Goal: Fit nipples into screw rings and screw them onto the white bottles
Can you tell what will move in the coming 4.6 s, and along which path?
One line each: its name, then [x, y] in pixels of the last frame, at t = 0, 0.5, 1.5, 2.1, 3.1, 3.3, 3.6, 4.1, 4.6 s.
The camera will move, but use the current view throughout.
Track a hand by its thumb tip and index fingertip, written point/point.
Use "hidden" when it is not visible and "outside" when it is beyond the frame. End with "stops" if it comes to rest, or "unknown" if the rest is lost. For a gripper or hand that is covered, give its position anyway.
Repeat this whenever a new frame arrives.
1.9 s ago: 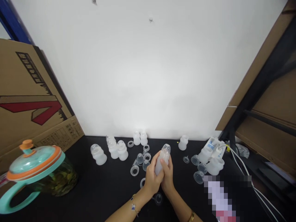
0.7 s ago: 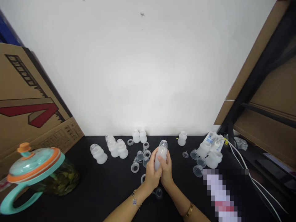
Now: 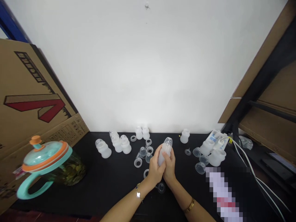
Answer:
right hand: [163, 151]/[163, 148] [161, 153]/[168, 144] [164, 153]/[169, 144] [164, 154]/[168, 147] [164, 154]/[168, 146] [164, 154]/[167, 147] [163, 154]/[166, 149] [163, 154]/[168, 144] [162, 154]/[166, 146]

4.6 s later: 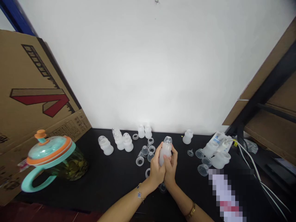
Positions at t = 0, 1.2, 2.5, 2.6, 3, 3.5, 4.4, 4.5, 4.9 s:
left hand: [167, 156]/[163, 143] [168, 157]/[161, 142] [167, 156]/[160, 141] [167, 156]/[163, 142] [166, 156]/[164, 143] [165, 156]/[164, 143] [167, 156]/[163, 141] [166, 156]/[163, 141] [165, 153]/[155, 138]

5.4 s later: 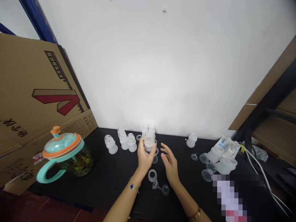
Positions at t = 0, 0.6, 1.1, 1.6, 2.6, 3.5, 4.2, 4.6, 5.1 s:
white baby bottle with clear cap: [149, 140] [111, 137] [113, 138] [112, 139] [116, 146] stops
clear dome cap: [155, 159] [155, 159] [155, 159] [155, 159] [155, 159] [154, 158] [165, 153] [168, 151] [168, 151]
clear silicone nipple: [194, 156] [194, 156] [194, 156] [194, 156] [194, 156] [194, 156] [194, 156] [193, 153] [192, 150]
left hand: [154, 143]/[148, 136] [119, 135]/[107, 135] [115, 137]/[105, 136] [118, 138]/[109, 137] [120, 139]/[111, 138] [130, 137]/[115, 134] [159, 151]/[160, 147] stops
right hand: [163, 153]/[163, 144] [166, 150]/[165, 145] [167, 150]/[166, 146] [167, 150]/[166, 146] [167, 150]/[166, 146] [156, 160]/[153, 155] [166, 153]/[163, 150] [181, 146]/[179, 141] [195, 153]/[192, 148]

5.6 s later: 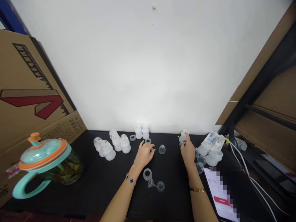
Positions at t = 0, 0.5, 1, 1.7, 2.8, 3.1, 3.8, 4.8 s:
clear silicone nipple: [183, 144] [173, 148] [171, 151] [172, 142] [155, 148] [156, 148] stops
translucent screw ring: [151, 150] [151, 150] [150, 149] [152, 148] [154, 143] [156, 145] [157, 148] [159, 148]
left hand: [154, 149]/[156, 147] [154, 148]/[156, 147] [152, 150]/[151, 149] [153, 149]/[154, 150] [156, 146]/[152, 143] [158, 149]/[156, 143] [158, 150]/[160, 142] [159, 151]/[162, 143]
right hand: [184, 143]/[186, 133] [175, 147]/[173, 138] [172, 149]/[173, 148] [172, 142]/[173, 141] [156, 152]/[156, 146] [157, 150]/[156, 145] [161, 146]/[160, 144] [161, 146]/[161, 144]

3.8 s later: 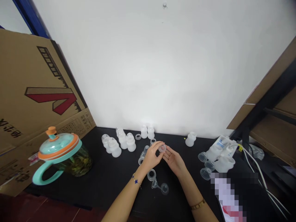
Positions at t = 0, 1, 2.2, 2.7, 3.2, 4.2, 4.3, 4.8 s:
left hand: [163, 151]/[165, 143] [164, 153]/[167, 144] [163, 148]/[165, 147] [160, 144]/[160, 146] [165, 149]/[163, 143] [161, 150]/[163, 146] stops
right hand: [166, 147]/[165, 145] [166, 148]/[166, 145] [165, 148]/[166, 144] [160, 153]/[161, 146] [165, 148]/[165, 145] [163, 149]/[162, 150] stops

